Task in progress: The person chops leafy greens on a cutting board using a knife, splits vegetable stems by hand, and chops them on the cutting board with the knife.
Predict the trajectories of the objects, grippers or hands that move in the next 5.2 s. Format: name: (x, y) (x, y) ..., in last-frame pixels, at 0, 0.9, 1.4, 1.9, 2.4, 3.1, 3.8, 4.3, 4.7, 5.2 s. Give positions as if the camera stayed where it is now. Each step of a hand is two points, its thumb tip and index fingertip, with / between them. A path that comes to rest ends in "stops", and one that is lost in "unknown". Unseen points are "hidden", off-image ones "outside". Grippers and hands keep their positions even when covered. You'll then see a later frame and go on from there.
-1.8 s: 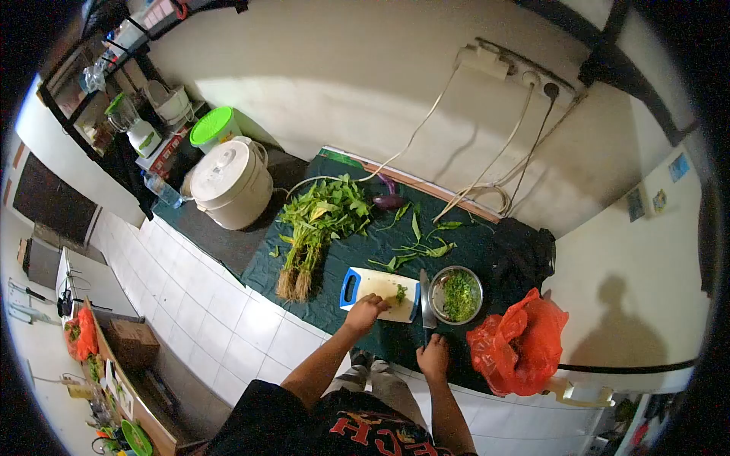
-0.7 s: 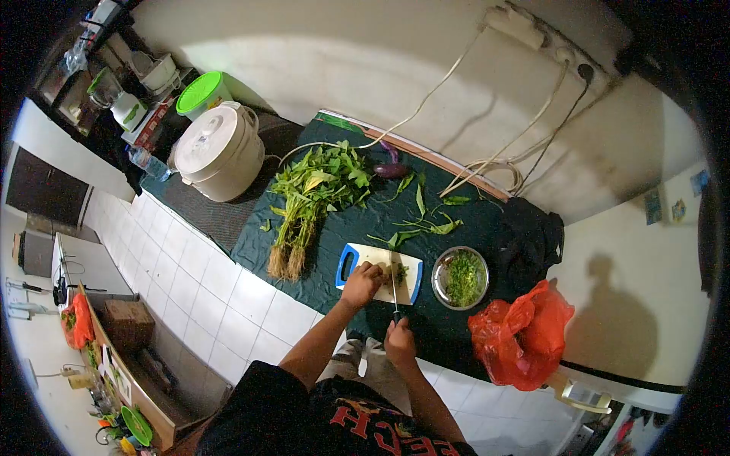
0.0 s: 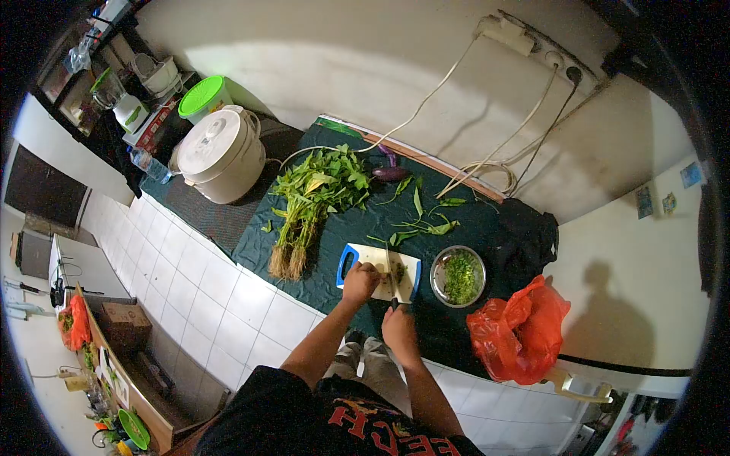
kitchen knife with black handle: (392, 282) (386, 285) (385, 286) (383, 278) (383, 278) (382, 277) (380, 286) (377, 278) stops
left hand: (378, 280)/(381, 276) (378, 278)/(375, 275) (374, 285)/(376, 282) (371, 281)/(375, 279) (373, 277)/(372, 274) (370, 279)/(372, 275) (370, 285)/(371, 283) (366, 283)/(372, 280) (366, 281)/(368, 279) (363, 285)/(366, 283)
right hand: (389, 307)/(397, 310) (383, 313)/(392, 317) (384, 312)/(392, 314) (384, 304)/(391, 308) (379, 304)/(389, 308) (387, 306)/(390, 308) (377, 312)/(386, 316) (377, 304)/(385, 309) stops

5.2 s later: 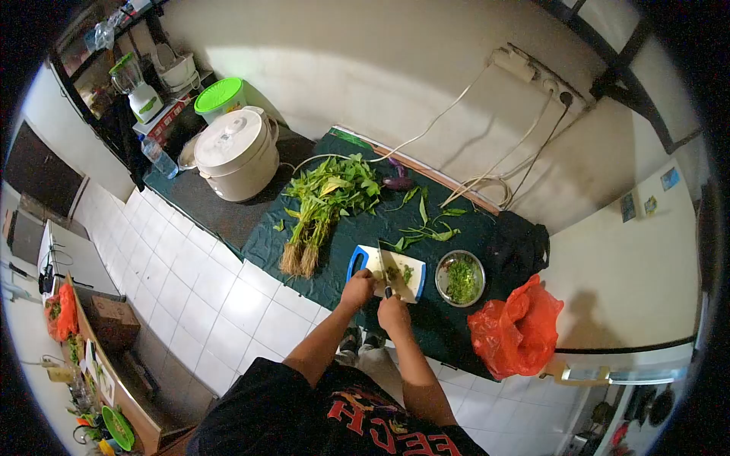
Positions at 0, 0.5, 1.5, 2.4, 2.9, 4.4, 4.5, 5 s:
kitchen knife with black handle: (384, 272) (381, 281) (379, 271) (376, 283) (374, 283) (395, 285) (395, 284) (397, 279)
left hand: (373, 284)/(376, 282) (368, 282)/(370, 280) (361, 288)/(368, 285) (359, 289)/(362, 285) (359, 286)/(359, 282) (382, 285)/(378, 277) (382, 286)/(379, 277) (384, 284)/(344, 262)
right hand: (384, 297)/(392, 302) (379, 307)/(388, 311) (378, 295)/(386, 302) (373, 310)/(378, 318) (372, 307)/(378, 314) (397, 311)/(404, 315) (396, 309)/(403, 313) (397, 302)/(403, 302)

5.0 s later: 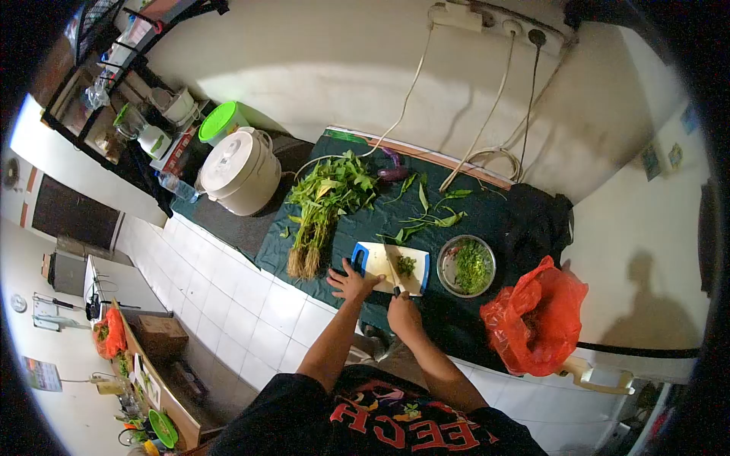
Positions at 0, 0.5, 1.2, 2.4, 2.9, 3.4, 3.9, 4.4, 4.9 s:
kitchen knife with black handle: (392, 274) (392, 277) (387, 273) (385, 274) (391, 282) (415, 286) (438, 289) (428, 259) (428, 259)
long green leaf with stem: (405, 234) (405, 234) (405, 234) (405, 234) (405, 234) (397, 229) (384, 221) (367, 248) (377, 277)
right hand: (393, 297)/(402, 297) (393, 304)/(402, 305) (387, 296)/(399, 297) (384, 299)/(395, 299) (398, 310)/(409, 310) (422, 319)/(433, 318) (435, 314)/(444, 312) (412, 287)/(419, 282) (383, 260)/(385, 254)

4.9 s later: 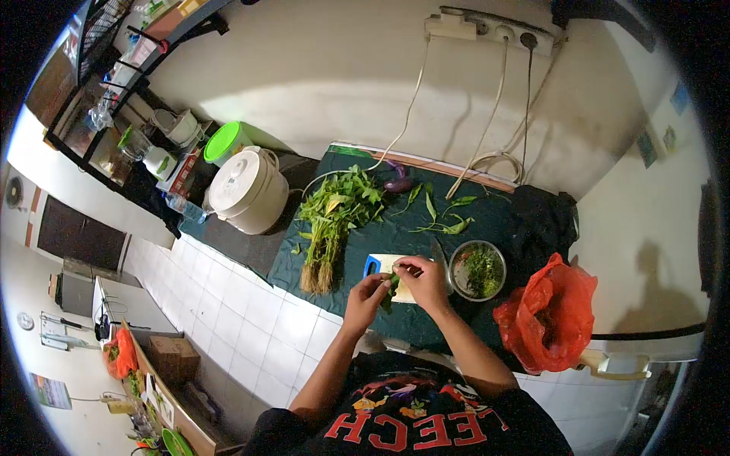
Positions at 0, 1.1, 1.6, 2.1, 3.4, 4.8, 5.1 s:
long green leaf with stem: (391, 286) (398, 293) (403, 290) (408, 278) (397, 280) (399, 276) (389, 276)
left hand: (388, 283)/(389, 277) (402, 281)/(403, 272) (405, 286)/(405, 266) (392, 288)/(393, 273) (358, 291)/(369, 280) (368, 290)/(364, 279) (358, 282)/(355, 271)
right hand: (398, 268)/(399, 263) (417, 294)/(410, 279) (424, 294)/(410, 285) (424, 283)/(423, 276) (439, 286)/(431, 287) (430, 289)/(437, 280) (421, 289)/(427, 282)

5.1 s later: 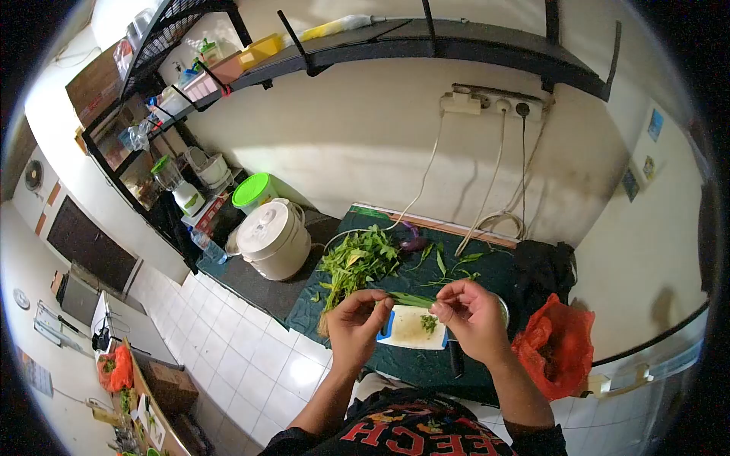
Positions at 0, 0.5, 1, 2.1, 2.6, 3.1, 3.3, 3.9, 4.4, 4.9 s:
long green leaf with stem: (412, 300) (404, 304) (406, 305) (416, 305) (428, 312) (432, 301) (432, 301) (437, 301) (430, 299) (429, 305)
left hand: (388, 303)/(385, 296) (382, 304)/(385, 294) (377, 318)/(383, 298) (411, 321)/(417, 291) (414, 322)/(420, 308) (413, 317)/(422, 300) (409, 313)/(418, 298) (405, 308)/(422, 292) (396, 306)/(409, 292) (420, 308)/(419, 303)
right hand: (437, 306)/(441, 302) (433, 313)/(429, 307) (433, 313)/(434, 304) (425, 314)/(435, 307) (442, 310)/(452, 306) (445, 296)/(454, 301) (445, 294)/(455, 303) (453, 293)/(462, 303) (444, 290)/(459, 315) (433, 294)/(443, 317)

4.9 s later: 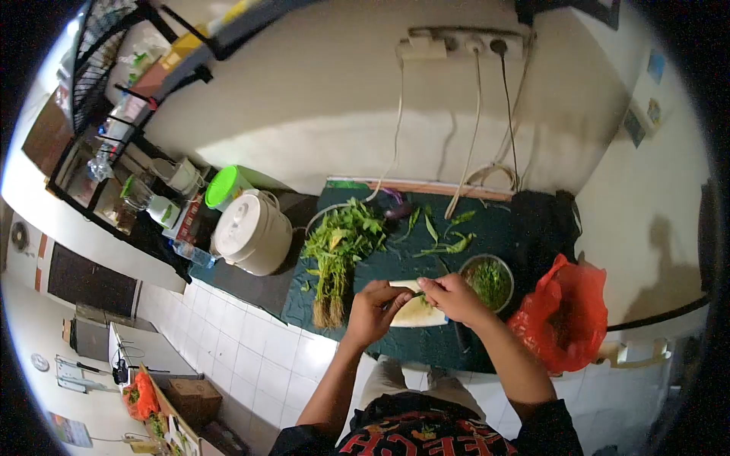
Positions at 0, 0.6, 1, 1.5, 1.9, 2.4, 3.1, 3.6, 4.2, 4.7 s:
kitchen knife with black handle: (456, 324) (456, 324) (450, 295) (431, 316) (431, 310) (425, 308) (424, 308) (424, 311) (419, 306) (415, 301)
left hand: (408, 300)/(407, 293) (407, 308)/(410, 304) (408, 311)/(411, 306) (409, 310)/(411, 305) (408, 311)/(413, 304) (414, 306)/(415, 302) (413, 313)/(417, 307) (414, 309)/(413, 304) stops
right hand: (420, 282)/(437, 305) (412, 301)/(418, 309) (455, 335)/(466, 320) (435, 346)/(448, 334) (430, 347)/(442, 336) (431, 341)/(440, 338) (428, 336)/(438, 334) (427, 340)/(437, 338) (425, 331)/(435, 327) (424, 328)/(435, 324)

